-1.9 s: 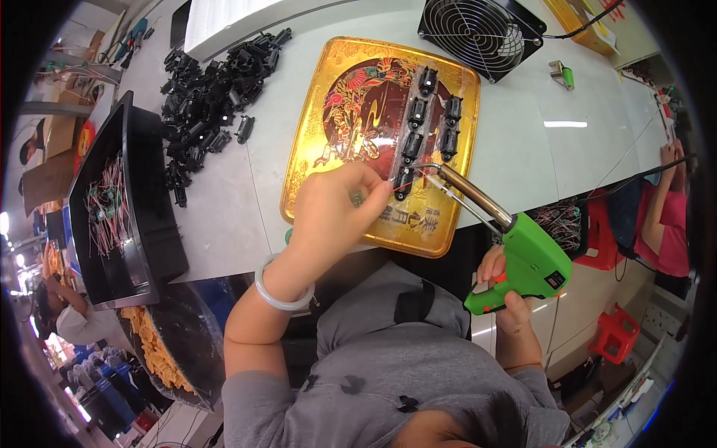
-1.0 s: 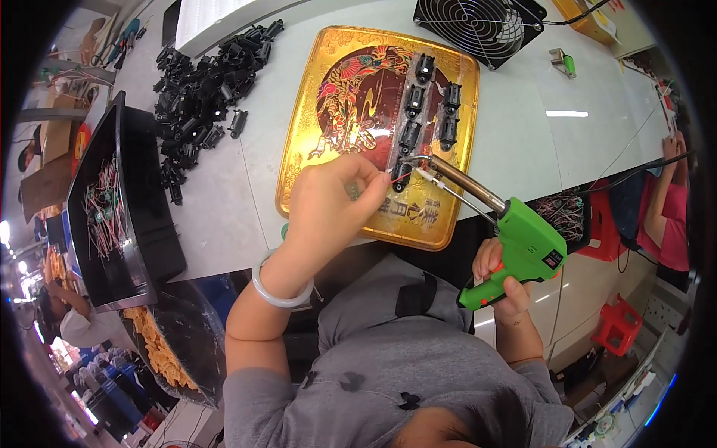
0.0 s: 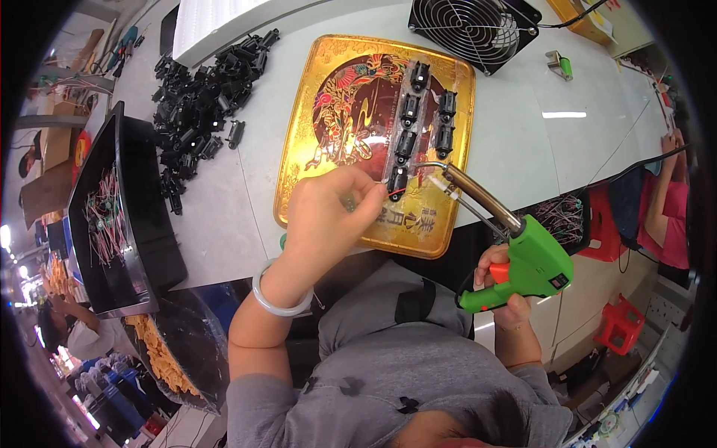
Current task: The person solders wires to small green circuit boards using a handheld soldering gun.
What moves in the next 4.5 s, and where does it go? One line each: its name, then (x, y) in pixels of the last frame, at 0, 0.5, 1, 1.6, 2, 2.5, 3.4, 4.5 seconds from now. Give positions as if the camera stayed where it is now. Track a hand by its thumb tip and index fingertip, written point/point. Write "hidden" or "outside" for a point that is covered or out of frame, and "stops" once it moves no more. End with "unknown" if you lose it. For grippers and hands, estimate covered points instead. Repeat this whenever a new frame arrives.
green soldering gun: (534, 253) (529, 241) (523, 239) (519, 243) (521, 240) (525, 240) (542, 240) (512, 220)
left hand: (379, 190)/(369, 196) (381, 189)/(369, 195) (380, 189)/(368, 195) (379, 190)/(368, 195) (372, 191)/(366, 196) (372, 191)/(365, 194) (379, 190)/(369, 195) (364, 207)/(366, 199)
right hand: (515, 299)/(489, 266) (526, 287)/(493, 273) (521, 281)/(490, 273) (512, 285)/(486, 276) (513, 282)/(485, 272) (518, 285)/(489, 272) (534, 292)/(497, 251) (484, 285)/(456, 224)

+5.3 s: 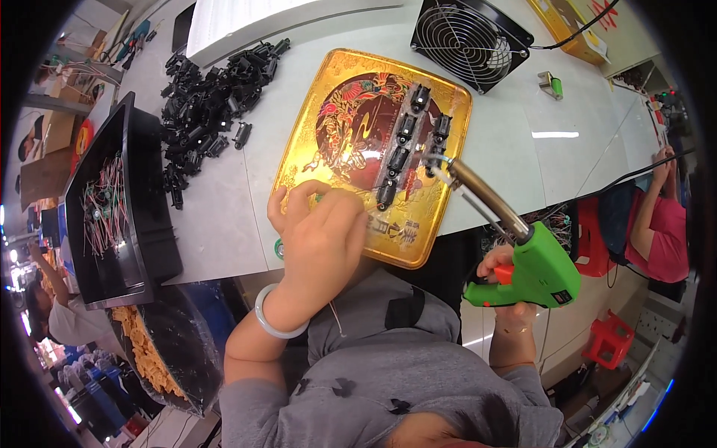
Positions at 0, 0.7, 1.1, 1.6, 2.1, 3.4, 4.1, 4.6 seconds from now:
green soldering gun: (541, 262) (517, 247) (515, 246) (513, 250) (507, 258) (530, 220) (493, 178) (496, 174)
left hand: (358, 218)/(358, 215) (365, 220)/(360, 219) (364, 220)/(362, 220) (366, 223)/(362, 222) (367, 222)/(363, 221) (367, 219)/(363, 220) (367, 218)/(362, 220) (335, 210)/(310, 195)
right hand: (515, 313)/(498, 250) (526, 289)/(490, 268) (522, 285)/(487, 274) (517, 290)/(485, 276) (504, 297)/(481, 286) (529, 271)/(485, 221) (499, 230)/(449, 190) (498, 227)/(461, 183)

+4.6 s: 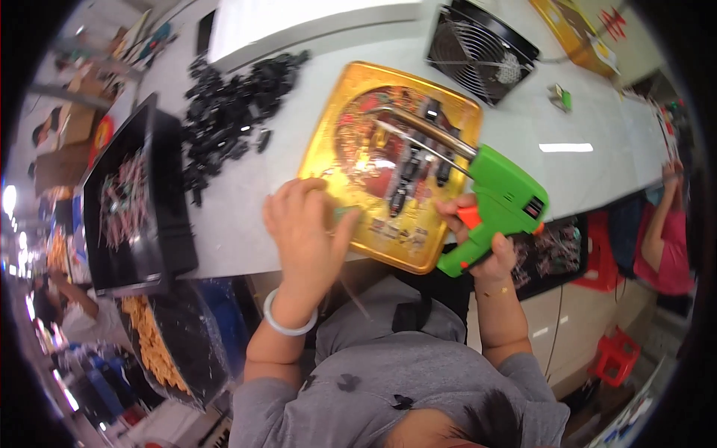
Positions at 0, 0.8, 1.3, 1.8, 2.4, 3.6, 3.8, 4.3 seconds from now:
green soldering gun: (503, 188) (514, 185) (512, 193) (538, 210) (547, 213) (558, 198) (567, 199) (592, 255)
small green circuit board with wires: (338, 213) (61, 186) (121, 164) (113, 171) stops
small green circuit board with wires: hidden outside outside outside outside hidden (142, 39) (399, 289)
left hand: (351, 215)/(329, 199) (48, 188)/(53, 184) (113, 148)/(107, 158) (274, 6)/(271, 5) outside unknown
right hand: (502, 238)/(470, 195) (515, 226)/(484, 198) (508, 241)/(481, 203) (530, 257)/(511, 202) (550, 250)/(525, 200) (551, 239)/(530, 189) (559, 242)/(537, 195) (524, 301)/(551, 226)

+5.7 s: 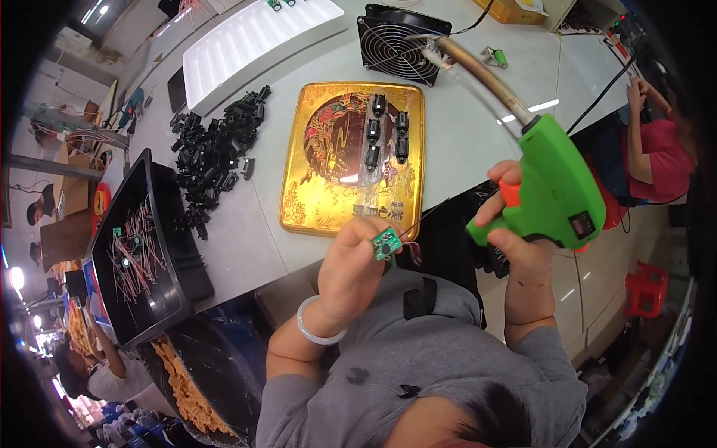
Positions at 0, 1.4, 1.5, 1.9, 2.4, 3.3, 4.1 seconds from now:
green soldering gun: (555, 179) (476, 221) (479, 213) (476, 158) (470, 157) (506, 188) (499, 202)
gold decorated tin lid: (354, 159) (354, 159) (354, 159) (354, 159) (356, 160) (339, 185) (339, 185)
small green circuit board with wires: (387, 243) (392, 267) (373, 272) hidden hidden (347, 188) (347, 187)
left hand: (364, 247)/(377, 253) (405, 264)/(403, 266) (383, 275)/(380, 280) (277, 189)/(271, 192) (297, 179)/(302, 162) (365, 192)/(359, 192) (363, 189)/(356, 190)
right hand: (487, 238)/(502, 175) (419, 259)/(424, 211) (422, 254)/(425, 203) (482, 200)/(436, 174) (474, 200)/(431, 179) (494, 230)/(471, 200) (499, 238)/(475, 233)

